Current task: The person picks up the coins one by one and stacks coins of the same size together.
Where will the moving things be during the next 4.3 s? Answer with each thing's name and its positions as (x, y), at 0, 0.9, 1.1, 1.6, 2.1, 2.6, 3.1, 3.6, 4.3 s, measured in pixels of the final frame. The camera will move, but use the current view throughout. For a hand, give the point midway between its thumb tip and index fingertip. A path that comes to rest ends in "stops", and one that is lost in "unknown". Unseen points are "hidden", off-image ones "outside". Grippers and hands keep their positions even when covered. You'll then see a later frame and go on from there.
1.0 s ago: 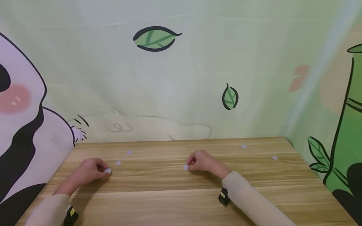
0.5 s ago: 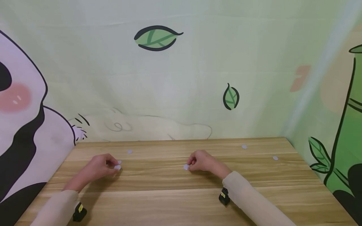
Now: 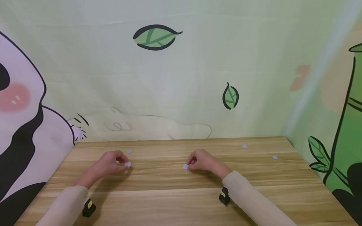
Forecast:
large silver coin: (128, 164) (141, 162) (148, 162) (157, 160) (167, 160) (170, 162) (177, 162) (182, 164) (184, 166)
left hand: (131, 161) (143, 159) (149, 159) (158, 157) (166, 158) (170, 158) (176, 159) (179, 160) (182, 163)

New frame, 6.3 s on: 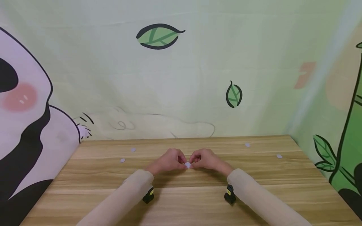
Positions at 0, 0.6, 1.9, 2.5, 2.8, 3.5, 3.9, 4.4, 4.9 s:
right hand: (188, 161) (188, 161) (188, 161) (194, 157) (207, 150) (220, 144) (225, 142) (232, 139) (240, 139)

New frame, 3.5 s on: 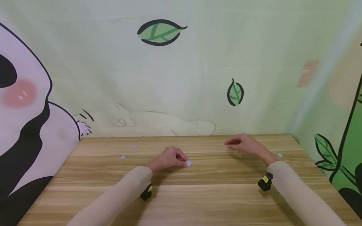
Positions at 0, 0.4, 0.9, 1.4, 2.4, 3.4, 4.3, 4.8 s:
right hand: (221, 143) (225, 141) (232, 137) (241, 137) (243, 141) (241, 142) stops

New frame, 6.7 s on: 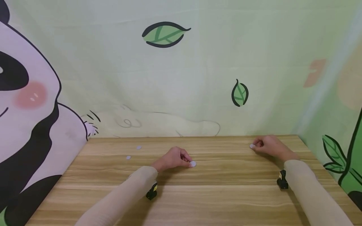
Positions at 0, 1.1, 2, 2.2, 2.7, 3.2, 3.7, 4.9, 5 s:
medium silver coin: (252, 146) (248, 145) (241, 146) (239, 148) (234, 150) (227, 153) (220, 158) (208, 163) (208, 163)
right hand: (245, 144) (241, 144) (235, 145) (234, 146) (229, 148) (223, 151) (216, 156) (205, 159) (205, 159)

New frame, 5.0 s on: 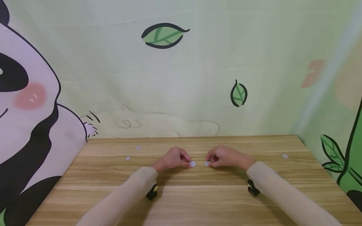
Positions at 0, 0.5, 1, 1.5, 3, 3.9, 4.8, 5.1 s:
left hand: (188, 160) (188, 160) (189, 160) (189, 160) (160, 147) (139, 144) stops

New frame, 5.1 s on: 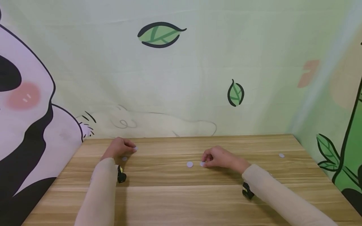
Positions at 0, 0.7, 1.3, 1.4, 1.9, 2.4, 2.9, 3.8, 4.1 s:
medium silver coin: (135, 149) (136, 149) (136, 148) (136, 148) (145, 147) (148, 146) (150, 146) (158, 146) (161, 147)
left hand: (138, 146) (138, 146) (138, 147) (139, 146) (146, 146) (148, 144) (151, 144) (157, 145) (161, 145)

